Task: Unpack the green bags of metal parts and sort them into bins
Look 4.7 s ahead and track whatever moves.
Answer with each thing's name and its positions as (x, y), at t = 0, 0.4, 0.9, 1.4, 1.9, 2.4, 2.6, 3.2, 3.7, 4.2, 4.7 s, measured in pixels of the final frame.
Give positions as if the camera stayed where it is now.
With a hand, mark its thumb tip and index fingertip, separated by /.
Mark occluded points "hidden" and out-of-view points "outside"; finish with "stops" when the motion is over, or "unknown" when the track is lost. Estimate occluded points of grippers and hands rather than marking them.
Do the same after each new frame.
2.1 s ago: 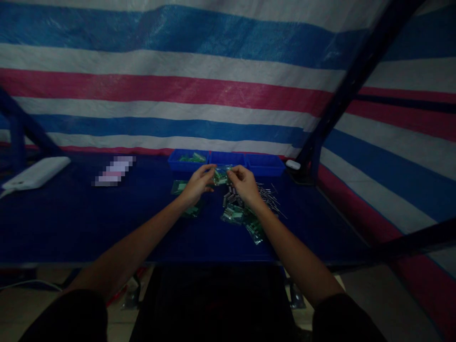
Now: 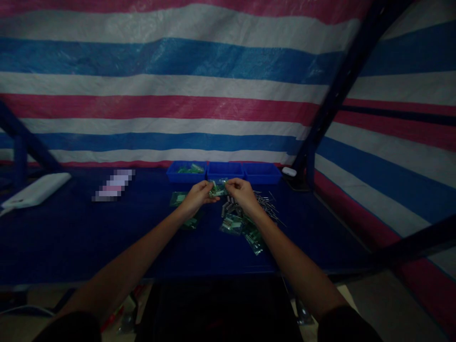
green parts bag: (218, 188) (220, 186) (194, 169) stops
green parts bag: hidden hidden (198, 193) (197, 192) (207, 179) (217, 182) (214, 188) (256, 218) (256, 218) hidden hidden
green parts bag: (232, 224) (232, 224) (232, 224) (232, 224) (232, 224) (232, 224) (232, 224) (232, 224) (229, 210) (217, 183) (213, 188)
left hand: (215, 184)/(214, 189) (213, 183)/(215, 185) (191, 171)/(187, 164) (196, 196)/(189, 191) (202, 181)/(202, 180) (214, 186)/(213, 188) (210, 182)/(210, 187) (209, 187)/(206, 179) (229, 212)/(236, 207) (215, 189)/(223, 187) (208, 181)/(210, 187)
right hand: (226, 185)/(226, 185) (230, 187)/(229, 186) (233, 181)/(229, 180) (239, 185)/(233, 187) (226, 178)/(222, 185) (227, 186)/(225, 183) (225, 191)/(217, 192) (256, 175)/(255, 179) (239, 184)/(237, 186) (223, 181)/(221, 190) (223, 193)/(217, 192)

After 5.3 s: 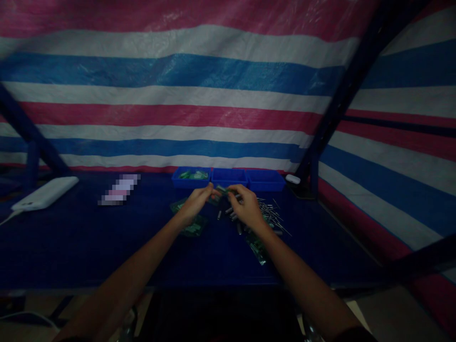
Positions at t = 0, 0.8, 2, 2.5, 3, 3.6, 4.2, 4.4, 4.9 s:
green parts bag: (221, 191) (199, 174) (199, 174) (199, 174) (199, 174) (199, 174) hidden hidden hidden
green parts bag: (177, 206) (187, 208) hidden hidden hidden hidden hidden hidden hidden
green parts bag: (194, 226) (194, 226) (205, 217) (199, 219) (198, 218) (200, 219) hidden hidden hidden
bunch of green parts bags: (256, 248) (256, 248) (252, 211) (197, 207) (198, 209) (206, 205) (211, 199) stops
left hand: (215, 187)/(220, 197) (197, 201)/(193, 195) (214, 211)/(215, 201) (191, 184)/(201, 187) (199, 195)/(200, 188) (200, 198)/(203, 196) (206, 193)/(206, 198) (206, 195)/(204, 197) (203, 195)/(203, 189)
right hand: (229, 195)/(224, 192) (232, 195)/(230, 189) (257, 205)/(251, 201) (201, 201)/(196, 195) (206, 213)/(201, 204) (196, 232)/(199, 219) (217, 186)/(215, 190) (212, 191)/(212, 193) (217, 188)/(220, 193)

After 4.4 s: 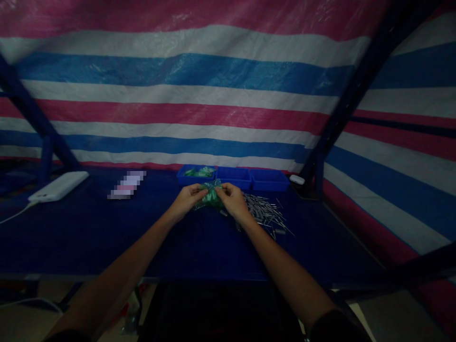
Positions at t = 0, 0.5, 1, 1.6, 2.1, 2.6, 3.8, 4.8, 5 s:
green parts bag: hidden hidden hidden hidden hidden (213, 198) (225, 186) (224, 187) (228, 180)
left hand: (210, 192)/(208, 194) (208, 192)/(208, 186) (205, 188)/(205, 189) (211, 194)/(213, 189) (205, 187)/(205, 194) (188, 161)/(181, 170) (221, 193)/(217, 191) (224, 193)/(227, 191) (222, 185)/(222, 186)
right hand: (216, 188)/(216, 191) (221, 185)/(224, 191) (219, 188)/(220, 190) (219, 182)/(216, 199) (220, 197)/(206, 188) (219, 193)/(217, 188) (234, 184)/(230, 183) (226, 182)/(222, 187) (231, 182)/(229, 178)

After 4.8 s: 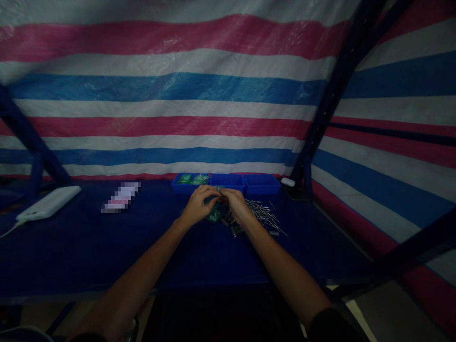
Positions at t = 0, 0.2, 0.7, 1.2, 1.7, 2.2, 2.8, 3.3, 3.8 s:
green parts bag: (193, 211) (193, 211) (193, 211) (193, 211) (193, 211) (193, 211) (193, 211) (195, 196) (211, 189)
green parts bag: (219, 193) (222, 186) (217, 191) (214, 193) (220, 189) (215, 158) (197, 179) hidden hidden
left hand: (219, 199)/(221, 197) (216, 191)/(216, 192) (212, 194)/(213, 191) (204, 183)/(212, 197) (216, 200)/(220, 194) (204, 190)/(201, 184) (196, 197)/(189, 198) (200, 199)/(199, 193) (213, 200)/(213, 196)
right hand: (220, 188)/(217, 194) (224, 188)/(223, 184) (222, 190)/(218, 193) (220, 196)/(214, 191) (223, 188)/(220, 192) (220, 164)/(214, 156) (218, 196)/(217, 196) (211, 200)/(210, 201) (219, 191)/(218, 193)

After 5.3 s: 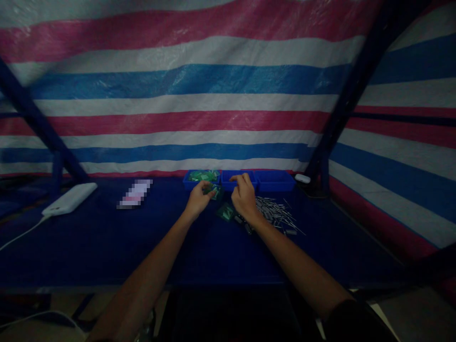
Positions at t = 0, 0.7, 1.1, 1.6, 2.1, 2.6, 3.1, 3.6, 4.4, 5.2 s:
green parts bag: (213, 190) (212, 174) hidden hidden hidden hidden hidden hidden hidden hidden
green parts bag: hidden (238, 183) (237, 184) (236, 185) (235, 184) (222, 192) (223, 186) (224, 188) (212, 177) (210, 175)
green parts bag: (225, 213) (225, 213) (225, 213) (225, 213) (225, 213) (225, 213) (225, 213) (225, 213) (219, 200) (235, 181)
left hand: (215, 192)/(213, 187) (211, 180)/(209, 175) (214, 184)/(213, 179) (207, 178)/(207, 181) (209, 180)/(209, 180) (219, 189)/(217, 187) (212, 181)/(218, 190) (222, 194)/(223, 191) (223, 201)/(221, 191) (203, 182)/(204, 182)
right hand: (238, 188)/(228, 180) (240, 183)/(239, 190) (238, 184)/(237, 190) (237, 184)/(237, 191) (236, 185)/(236, 191) (228, 197)/(222, 192) (230, 191)/(222, 186) (231, 183)/(226, 193) (219, 183)/(218, 178) (234, 184)/(236, 186)

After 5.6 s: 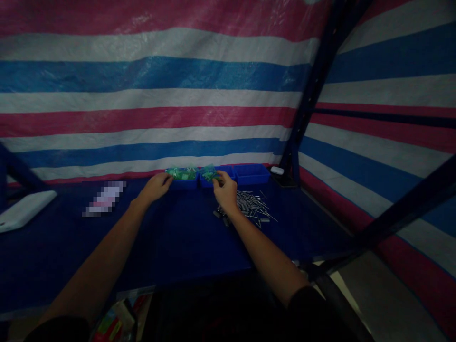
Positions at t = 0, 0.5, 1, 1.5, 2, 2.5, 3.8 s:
green parts bag: (209, 174) (198, 186) (198, 183) (195, 188) (195, 187) (170, 164) hidden
left hand: (172, 179)/(172, 182) (199, 184)/(198, 185) (200, 189)/(201, 190) (196, 192)/(198, 185) (182, 181)/(188, 189) (169, 166)/(171, 162) (198, 173)/(192, 178)
right hand: (214, 180)/(214, 172) (209, 187)/(202, 184) (205, 186)/(200, 185) (199, 183)/(199, 192) (205, 187)/(198, 184) (210, 186)/(203, 179) (205, 187)/(202, 187)

